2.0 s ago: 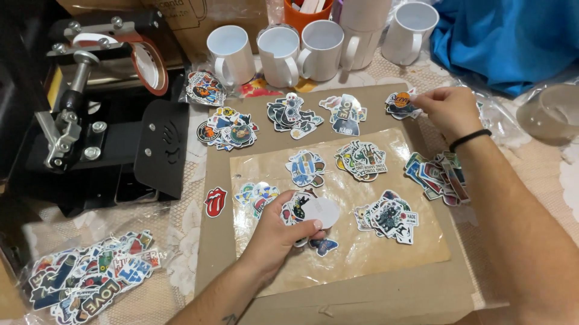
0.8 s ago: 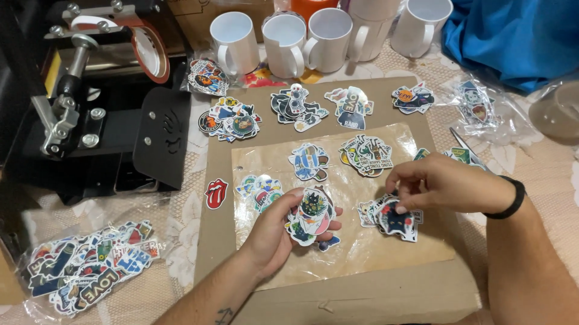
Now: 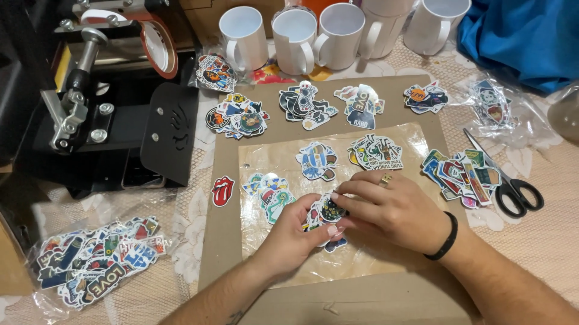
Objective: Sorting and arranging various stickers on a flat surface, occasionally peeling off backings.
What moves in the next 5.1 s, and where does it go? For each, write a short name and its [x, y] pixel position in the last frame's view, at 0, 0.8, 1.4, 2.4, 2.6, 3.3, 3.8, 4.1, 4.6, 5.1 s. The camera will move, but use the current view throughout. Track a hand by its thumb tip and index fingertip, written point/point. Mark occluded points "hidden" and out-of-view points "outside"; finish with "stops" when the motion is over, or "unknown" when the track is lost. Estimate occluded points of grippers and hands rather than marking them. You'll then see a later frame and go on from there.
dark floral sticker: [331, 209] [406, 218] hidden hidden hidden hidden hidden hidden hidden hidden
orange and purple cartoon sticker: hidden [340, 217] [340, 221] [412, 214] [420, 214] [420, 214] hidden hidden hidden hidden
round pink sticker with white cat: hidden hidden hidden [343, 224] [346, 229] [342, 235] [404, 211] [423, 214] stops
pink striped noodle bowl sticker: hidden hidden hidden [350, 205] [348, 205] [338, 205] [343, 209] [347, 216] [392, 211] [386, 244]
left hand: [341, 227]/[338, 208] [338, 220]/[339, 206] [345, 245]/[346, 212] [338, 234]/[336, 206] [342, 236]/[342, 208] [329, 214]/[326, 196] [331, 216]/[322, 197] [337, 222]/[332, 204] stops
right hand: [338, 222]/[336, 198] [403, 236]/[409, 222] [346, 242]/[336, 220] [419, 239]/[407, 219] [350, 242]/[354, 209] [355, 244]/[349, 239] [400, 216]/[405, 204] [350, 234]/[347, 205] [409, 214]/[402, 201] [418, 269]/[399, 247]

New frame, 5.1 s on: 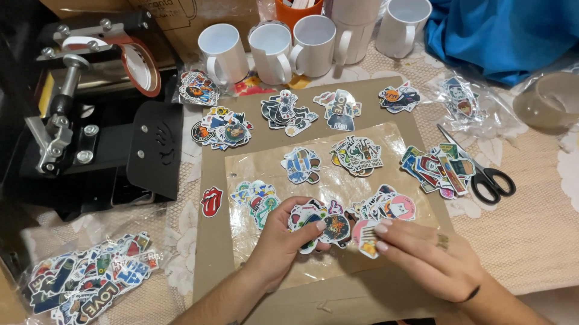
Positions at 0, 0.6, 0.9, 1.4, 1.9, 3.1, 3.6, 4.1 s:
handheld bunch of assorted stickers: [317, 222] [313, 223] [315, 221] [312, 220] [313, 222] [304, 213] stops
pink striped noodle bowl sticker: [366, 238] [347, 217] [390, 203] stops
round pink sticker with white cat: hidden [336, 225] [338, 222] [336, 220] [387, 215] hidden hidden hidden
brown cartoon sticker: hidden hidden [343, 221] [339, 221] [334, 221] [209, 125] [180, 136] [180, 136]
round dark sticker with orange center: hidden hidden hidden hidden [331, 217] [323, 211] stops
left hand: [323, 224]/[314, 205] [328, 230]/[318, 209] [325, 229]/[313, 204] [326, 227]/[313, 206] [322, 225]/[312, 207] [312, 216]/[304, 196] stops
right hand: [397, 259]/[378, 240] [374, 229]/[357, 221] [407, 200]/[398, 197] [337, 238]/[337, 207] [397, 217]/[395, 205] [235, 116]/[236, 105] [231, 139]/[231, 137] [228, 137]/[226, 131]

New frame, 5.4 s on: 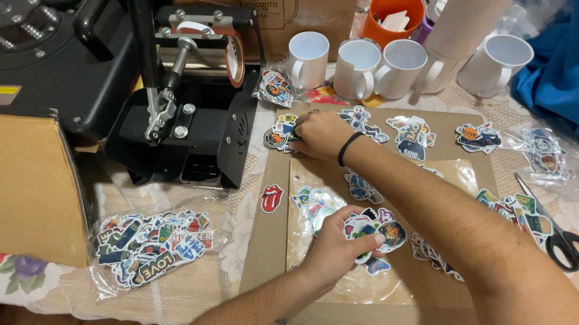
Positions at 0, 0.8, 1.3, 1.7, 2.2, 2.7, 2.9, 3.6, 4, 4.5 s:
orange basketball logo sticker: [469, 133] [469, 133] [469, 133] [469, 133] [469, 133] [472, 127] [513, 96] [285, 140] [295, 133] [295, 133]
dark blue-green sticker: hidden [283, 135] [426, 131] [486, 137] stops
right hand: [288, 146]/[309, 140] [286, 144]/[283, 141] [425, 131]/[426, 125] [492, 145]/[492, 144] [490, 137]/[479, 130] [478, 134]/[480, 133] [513, 105]/[512, 109] [291, 147]/[298, 142] [389, 181]/[390, 169] [389, 238]/[395, 232]

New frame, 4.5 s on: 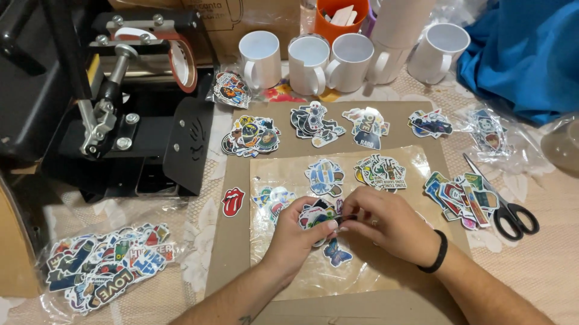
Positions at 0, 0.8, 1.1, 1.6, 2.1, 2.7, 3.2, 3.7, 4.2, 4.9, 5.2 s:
handheld bunch of assorted stickers: [318, 218] [315, 217] [317, 220] [318, 226] [322, 236] [324, 240] [327, 244] [318, 228] [311, 210] [318, 225] [320, 225]
round dark sticker with orange center: [341, 217] [332, 240] [332, 241] [352, 206] [343, 207] [335, 202] [333, 207] [340, 194] [342, 192] [343, 206] [355, 187]
left hand: [335, 224]/[325, 205] [334, 218]/[322, 202] [331, 212]/[322, 199] [326, 210]/[325, 196] [338, 224]/[338, 211] [329, 209]/[339, 212] [332, 218]/[338, 214] [319, 209]/[330, 203] [315, 201]/[320, 192] [326, 212]/[329, 203] [328, 214]/[329, 205]
right hand: [342, 225]/[348, 219] [341, 240]/[349, 246] [342, 241]/[350, 248] [358, 207]/[359, 201] [353, 229]/[355, 223] [345, 226]/[343, 214] [338, 224]/[339, 210] [358, 193]/[354, 186] [342, 203]/[348, 182] [343, 215]/[344, 197] [364, 193]/[358, 200]

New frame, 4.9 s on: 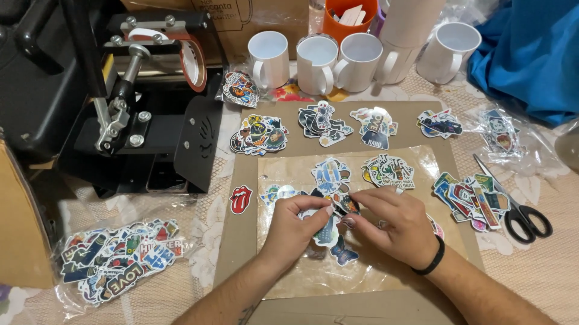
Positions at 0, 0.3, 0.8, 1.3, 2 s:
handheld bunch of assorted stickers: [324, 224] [326, 224] [324, 224] [324, 227] [335, 220]
round dark sticker with orange center: [349, 206] [362, 187] hidden hidden hidden
black sticker with white outline: [338, 208] [345, 209] [341, 201] [340, 209] [416, 236]
left hand: [333, 211]/[335, 202] [334, 213]/[335, 204] [328, 205]/[331, 201] [331, 212]/[332, 206] [341, 227]/[343, 199]
right hand: [349, 214]/[350, 196] [371, 193]/[364, 199] [356, 216]/[353, 210] [342, 228]/[347, 212] [413, 240]/[414, 231]

